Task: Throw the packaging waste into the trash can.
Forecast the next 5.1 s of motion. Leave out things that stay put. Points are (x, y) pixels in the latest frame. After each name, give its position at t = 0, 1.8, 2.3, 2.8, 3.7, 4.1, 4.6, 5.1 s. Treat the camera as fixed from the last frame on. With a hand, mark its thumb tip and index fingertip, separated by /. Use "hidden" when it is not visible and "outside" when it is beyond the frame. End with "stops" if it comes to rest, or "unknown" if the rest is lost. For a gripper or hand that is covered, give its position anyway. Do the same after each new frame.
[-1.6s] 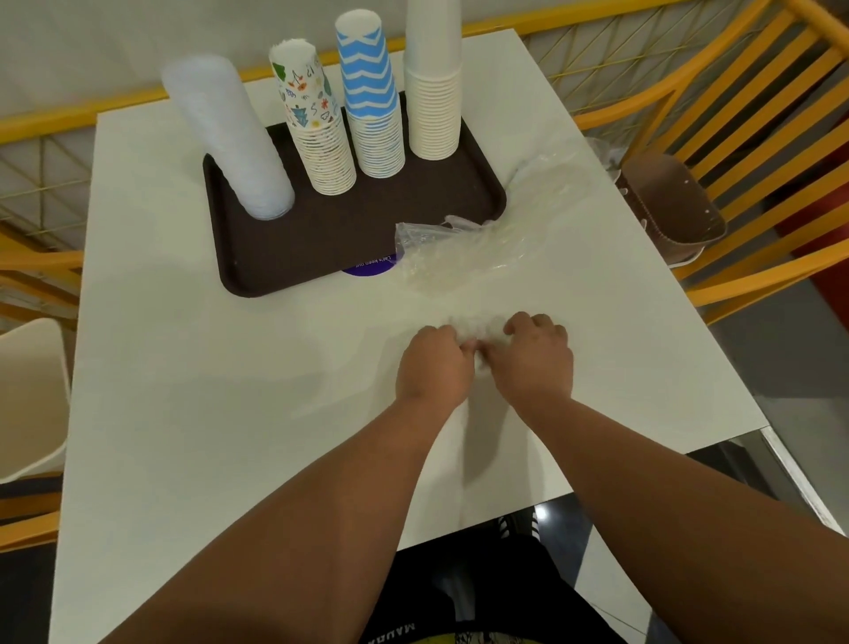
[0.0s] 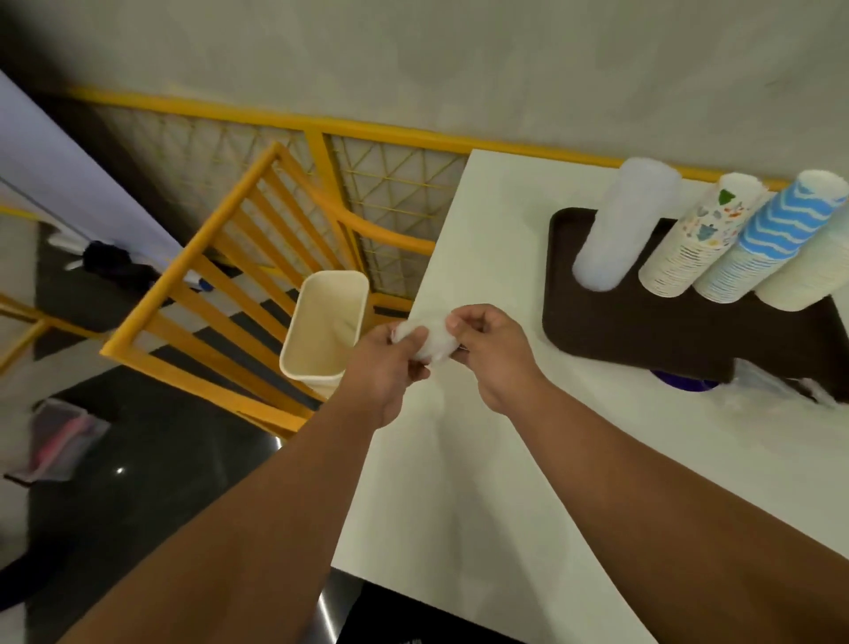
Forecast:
crumpled clear plastic wrapper: (427, 339) (345, 334) hidden hidden hidden hidden hidden hidden
clear plastic cup sleeve: (779, 398) (779, 398) (779, 398) (779, 398) (813, 417) (843, 423) outside outside
left hand: (423, 332)/(424, 331) (348, 346)/(349, 346) (392, 252)/(384, 276) (717, 350)/(695, 370) outside/(838, 431) outside outside (814, 376)/(822, 379)
right hand: (450, 322)/(450, 317) (362, 303)/(366, 303) (405, 256)/(401, 270) (744, 352)/(729, 370) outside outside outside outside

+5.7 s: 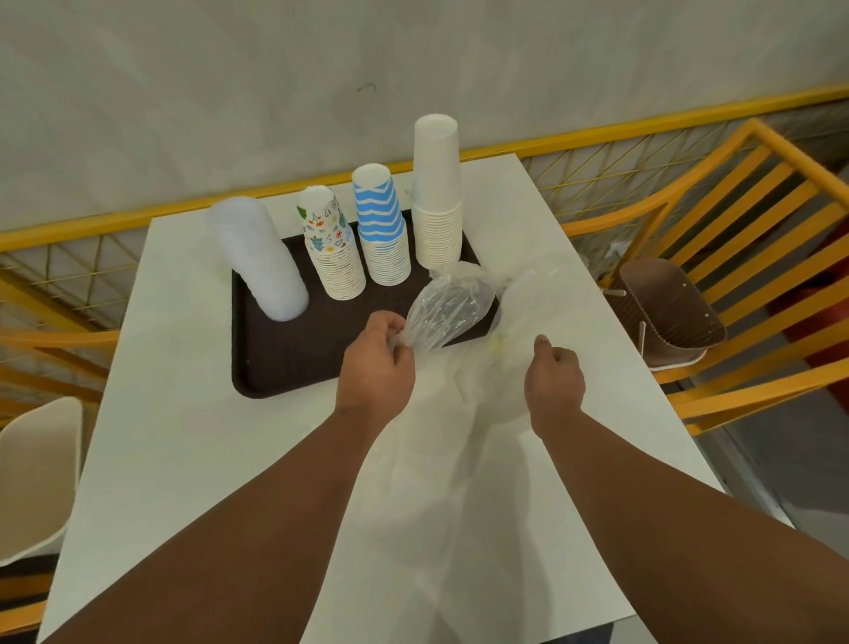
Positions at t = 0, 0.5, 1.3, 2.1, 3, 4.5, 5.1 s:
clear plastic cup sleeve: (444, 308) (460, 381) (430, 458) (434, 456) (463, 456) (443, 460) (461, 453)
left hand: (403, 341)/(403, 321) (404, 328)/(365, 278) (390, 515)/(399, 471) (361, 465)/(367, 445) (414, 491)/(423, 444) (358, 504)/(379, 489) (435, 490)/(453, 455)
right hand: (544, 337)/(549, 350) (440, 333)/(438, 339) (449, 509)/(442, 477) (490, 447)/(500, 452) (594, 402)/(598, 388) (501, 465)/(503, 468) (496, 437)/(518, 447)

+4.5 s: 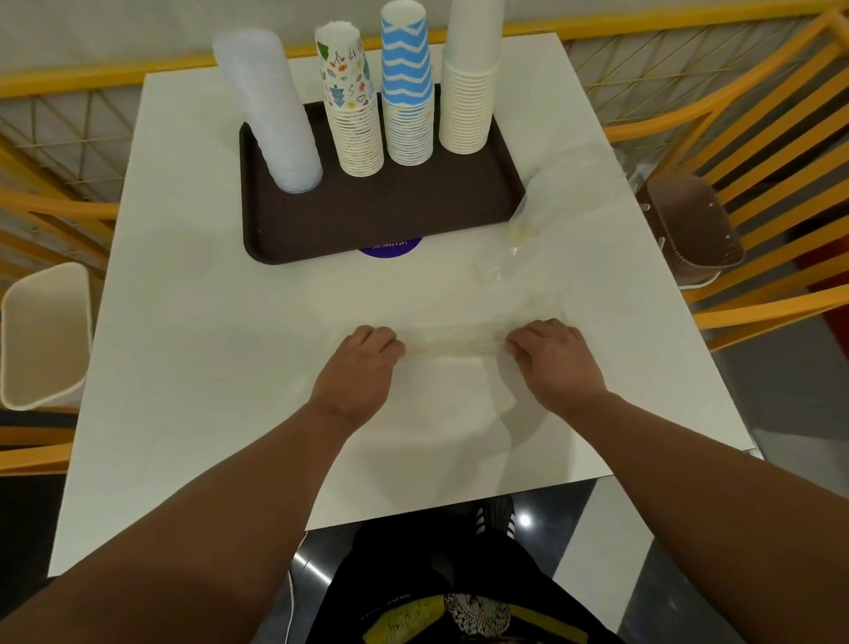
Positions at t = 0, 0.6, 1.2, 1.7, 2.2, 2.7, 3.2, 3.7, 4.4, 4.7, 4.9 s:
clear plastic cup sleeve: (454, 340) (472, 334) (456, 334) (429, 333) (494, 317) (509, 329) (529, 332) (528, 337) (541, 333) (548, 323) (550, 325)
left hand: (371, 367)/(391, 358) (447, 358)/(466, 330) (423, 360)/(431, 322) (365, 348)/(378, 331) (457, 336)/(451, 321) (484, 335)/(483, 334) (509, 339)/(506, 330) (503, 363)/(521, 331) (515, 312)/(510, 320) (538, 327)/(522, 337) (556, 347)/(546, 355)
right hand: (513, 341)/(513, 347) (510, 318)/(530, 328) (473, 367)/(478, 322) (440, 379)/(450, 319) (446, 394)/(455, 333) (502, 356)/(523, 309) (550, 347)/(567, 308) (533, 359)/(534, 320) (550, 349)/(550, 332) (552, 340)/(575, 309) (549, 346)/(564, 315)

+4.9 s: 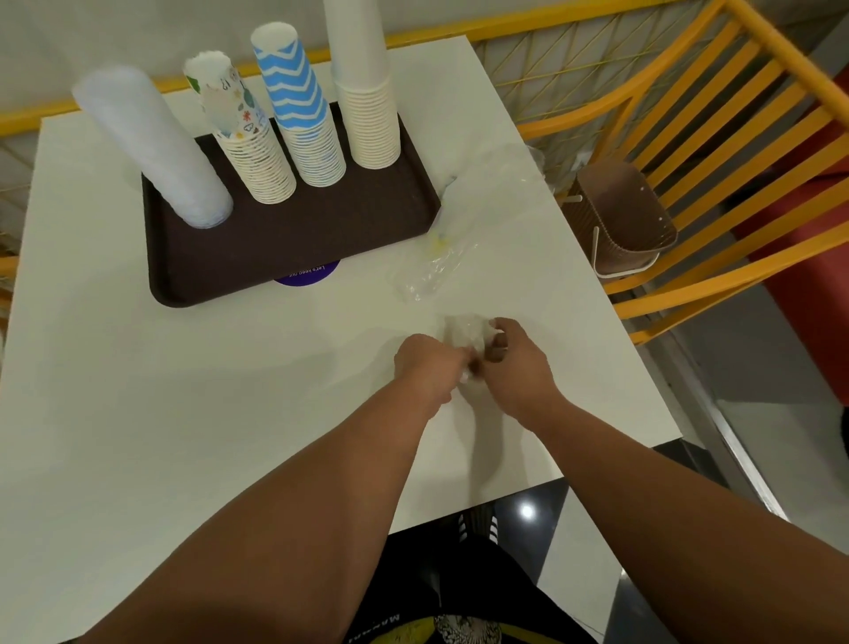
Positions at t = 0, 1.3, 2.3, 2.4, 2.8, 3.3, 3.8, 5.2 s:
clear plastic cup sleeve: (470, 337) outside hidden hidden hidden hidden hidden hidden
clear plastic sleeve with yellow and blue label: (474, 216) (474, 216) hidden hidden hidden hidden hidden (370, 333)
left hand: (475, 360)/(467, 369) outside outside outside unknown
right hand: (471, 359)/(486, 324) outside/(5, 313) outside outside (16, 383)/(22, 382) (1, 379)/(13, 375) outside (324, 365)/(349, 315)

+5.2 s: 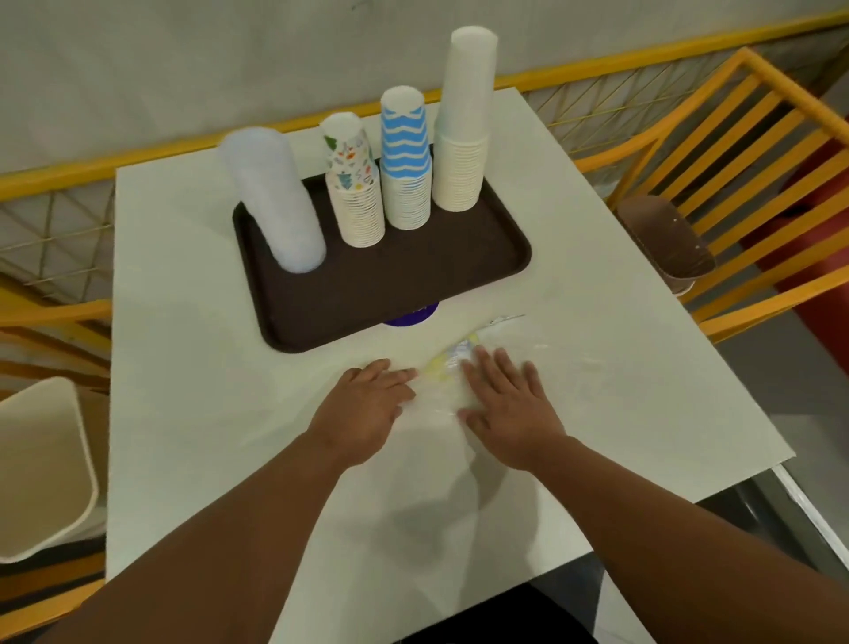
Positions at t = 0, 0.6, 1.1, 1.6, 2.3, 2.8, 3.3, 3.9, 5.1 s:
clear plastic sleeve with yellow and blue label: (458, 369) (452, 391) (467, 395) (474, 384) (471, 389) (465, 388) (470, 385) (484, 386) (486, 394)
left hand: (403, 398)/(421, 382) (438, 439)/(423, 398) (407, 446)/(413, 438) (439, 415)/(445, 389) (456, 426)/(454, 384) (429, 436)/(433, 412) (422, 382)/(415, 365) (466, 413)/(467, 374) (435, 415)/(434, 379)
right hand: (461, 406)/(464, 354) (473, 448)/(458, 388) (501, 415)/(488, 410) (500, 377)/(517, 378) (494, 419)/(469, 399) (490, 417)/(474, 403) (500, 373)/(509, 374) (572, 329)/(574, 318) (546, 396)/(523, 378)

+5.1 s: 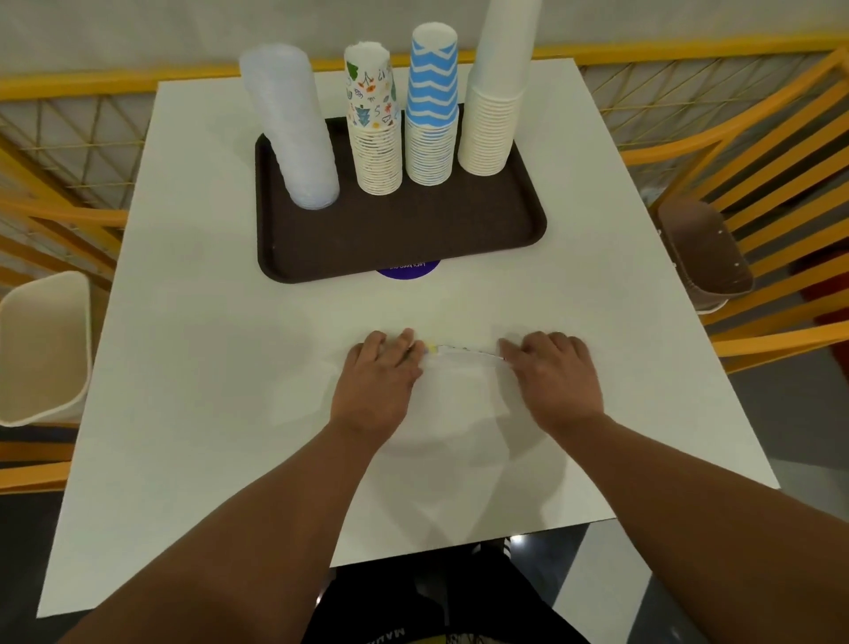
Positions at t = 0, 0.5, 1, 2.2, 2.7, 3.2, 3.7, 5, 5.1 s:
clear plastic sleeve with yellow and blue label: (462, 355) (437, 358) (452, 367) (446, 372) (501, 346) (497, 338) (496, 357) (521, 335) (513, 322)
left hand: (411, 368)/(418, 335) (407, 369)/(417, 335) (426, 384)/(435, 373) (424, 386)/(409, 389) (479, 365)/(479, 343) (482, 355)/(478, 338) (454, 370)/(486, 344) (504, 334)/(502, 344) (503, 322)/(505, 334)
right hand: (528, 374)/(509, 352) (453, 374)/(445, 333) (485, 376)/(468, 364) (445, 407)/(445, 377) (492, 354)/(492, 382) (506, 364)/(502, 331) (521, 383)/(508, 354) (528, 341)/(542, 340) (523, 324)/(526, 328)

